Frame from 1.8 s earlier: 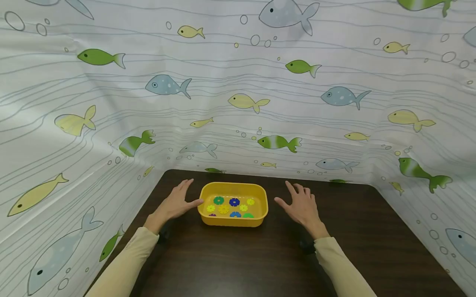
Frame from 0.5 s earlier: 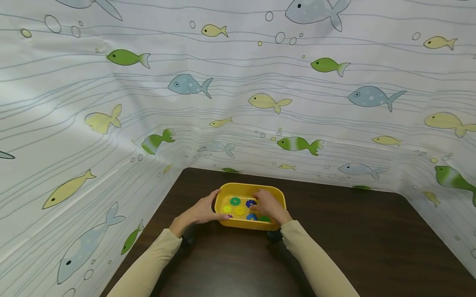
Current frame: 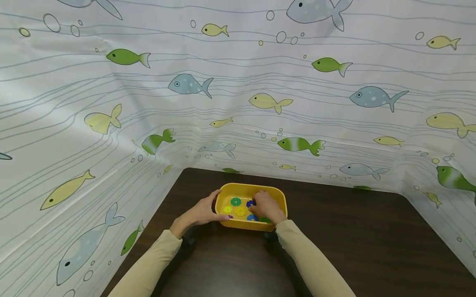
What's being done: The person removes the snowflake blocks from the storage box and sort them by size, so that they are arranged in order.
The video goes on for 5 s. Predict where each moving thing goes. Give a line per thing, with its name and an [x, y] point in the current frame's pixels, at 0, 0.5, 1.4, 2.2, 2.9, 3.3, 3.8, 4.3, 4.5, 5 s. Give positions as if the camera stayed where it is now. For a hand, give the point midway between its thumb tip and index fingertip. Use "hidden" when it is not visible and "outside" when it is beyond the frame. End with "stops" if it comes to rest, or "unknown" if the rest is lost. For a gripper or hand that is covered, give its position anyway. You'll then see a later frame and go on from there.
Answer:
dark blue snowflake block: [251, 203] [251, 203] [269, 200] [295, 209] [293, 216] [292, 216] [291, 220] stops
right hand: [247, 209] [247, 210] [263, 203] [291, 212] [287, 219] [287, 217] [284, 207] [263, 221] stops

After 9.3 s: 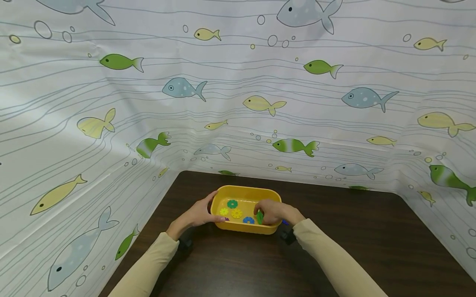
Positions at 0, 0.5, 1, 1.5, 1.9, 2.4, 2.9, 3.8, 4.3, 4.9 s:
bright green snowflake block: [260, 217] [261, 213] [272, 209] [290, 210] [299, 214] [299, 219] stops
right hand: [255, 222] [256, 217] [267, 213] [285, 212] [295, 216] [295, 221] [295, 223] [292, 211] [268, 209] [251, 218]

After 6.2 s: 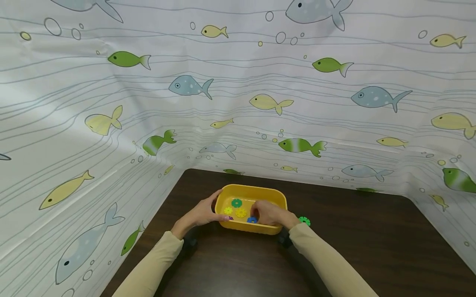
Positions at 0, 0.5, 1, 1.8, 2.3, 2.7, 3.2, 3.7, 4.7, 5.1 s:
light blue snowflake block: [252, 220] [254, 215] [263, 210] [299, 214] [314, 217] [319, 221] stops
right hand: [250, 224] [249, 218] [259, 214] [295, 217] [311, 220] [316, 225] [315, 227] [316, 226] [307, 211] [283, 206]

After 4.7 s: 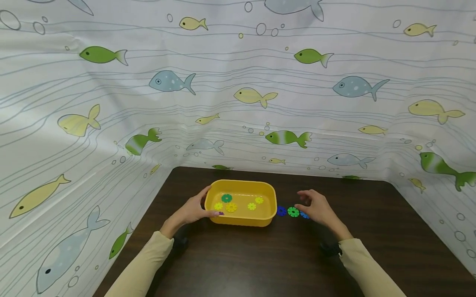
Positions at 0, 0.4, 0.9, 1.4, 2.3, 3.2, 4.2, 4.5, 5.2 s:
golden yellow snowflake block: [231, 207] [231, 207] [231, 207] [231, 207] [229, 208] [238, 203] [269, 202] [284, 203] [314, 210]
right hand: [295, 202] [272, 199] [243, 203] [228, 211] [226, 213] [234, 208] [267, 205] [282, 207] [312, 214]

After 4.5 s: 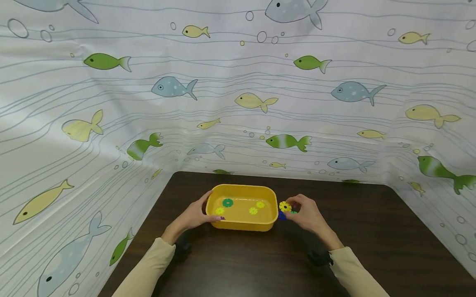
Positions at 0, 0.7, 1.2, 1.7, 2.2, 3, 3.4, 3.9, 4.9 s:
golden yellow snowflake block: [285, 207] [315, 213] [320, 217] stops
right hand: [283, 211] [313, 217] [320, 220] [320, 220] [319, 220] [300, 208] [278, 205] [254, 205] [226, 206]

